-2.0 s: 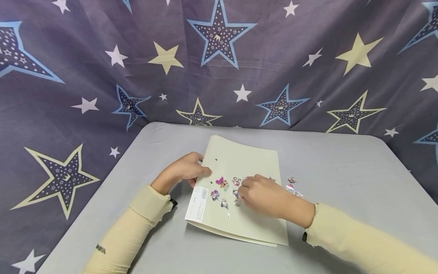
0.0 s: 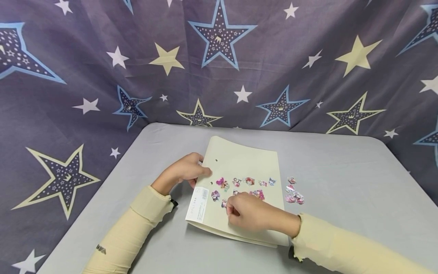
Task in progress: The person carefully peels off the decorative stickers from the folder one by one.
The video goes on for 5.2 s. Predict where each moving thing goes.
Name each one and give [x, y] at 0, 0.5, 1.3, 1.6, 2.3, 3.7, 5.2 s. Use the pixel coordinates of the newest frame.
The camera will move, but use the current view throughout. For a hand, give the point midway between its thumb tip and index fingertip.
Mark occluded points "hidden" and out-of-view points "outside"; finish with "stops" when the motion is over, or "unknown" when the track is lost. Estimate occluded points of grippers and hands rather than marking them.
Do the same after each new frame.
tiny white sticker: hidden hidden [271, 180] [289, 181] hidden hidden hidden
right hand: [227, 216] [229, 215] [269, 186] [288, 184] [295, 187] [270, 180] [264, 180]

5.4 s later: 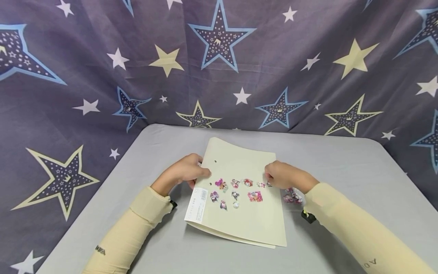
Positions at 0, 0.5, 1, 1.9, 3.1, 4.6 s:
right hand: [263, 180] [263, 179] [267, 183] [273, 181] [285, 176] [268, 177]

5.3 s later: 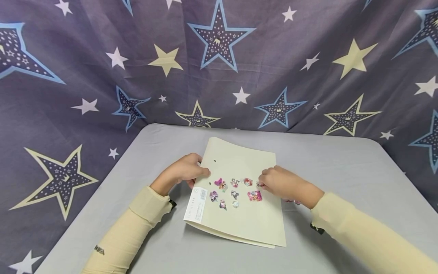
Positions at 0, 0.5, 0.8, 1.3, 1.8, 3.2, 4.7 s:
right hand: [258, 186] [259, 183] [259, 184] [258, 184] [259, 184] [257, 183] [281, 165]

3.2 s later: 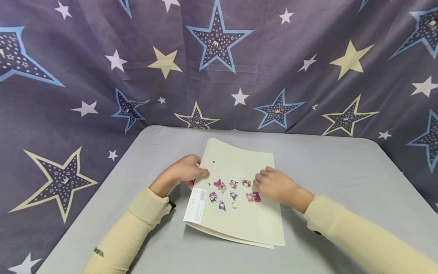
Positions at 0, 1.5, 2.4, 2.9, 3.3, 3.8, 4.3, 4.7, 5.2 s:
right hand: [257, 183] [280, 166] [286, 175] [264, 183] [256, 196] [254, 198] [252, 198] [253, 199] [254, 201]

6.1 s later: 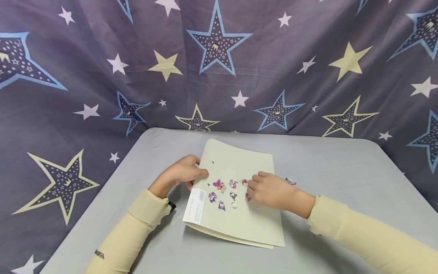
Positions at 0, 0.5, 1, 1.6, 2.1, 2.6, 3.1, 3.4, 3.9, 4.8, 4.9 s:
large pink rectangular sticker: [248, 196] [249, 189] [263, 172] [286, 166] hidden hidden hidden hidden hidden hidden hidden
right hand: [250, 190] [254, 182] [266, 169] [290, 163] [289, 177] [273, 173] [253, 177] [247, 182] [243, 183] [243, 179] [244, 179]

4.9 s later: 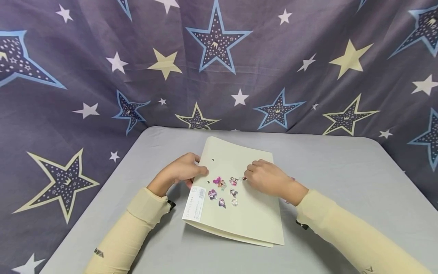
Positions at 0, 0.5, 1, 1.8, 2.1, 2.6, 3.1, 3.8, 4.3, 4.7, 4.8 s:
round red character sticker: [244, 179] [247, 176] [255, 168] [278, 172] stops
dark purple and white sticker: [234, 193] [234, 193] [234, 193] [234, 193] [234, 193] [234, 193] [234, 193] [228, 188] stops
left hand: [202, 171] [202, 171] [202, 171] [202, 171] [201, 169] [199, 164] stops
right hand: [244, 177] [246, 175] [257, 168] [278, 168] [275, 167] [256, 169] [226, 182] stops

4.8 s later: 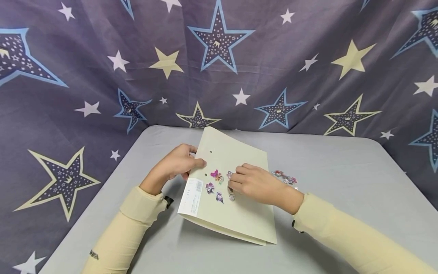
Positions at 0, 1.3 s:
right hand: [229, 183] [273, 162]

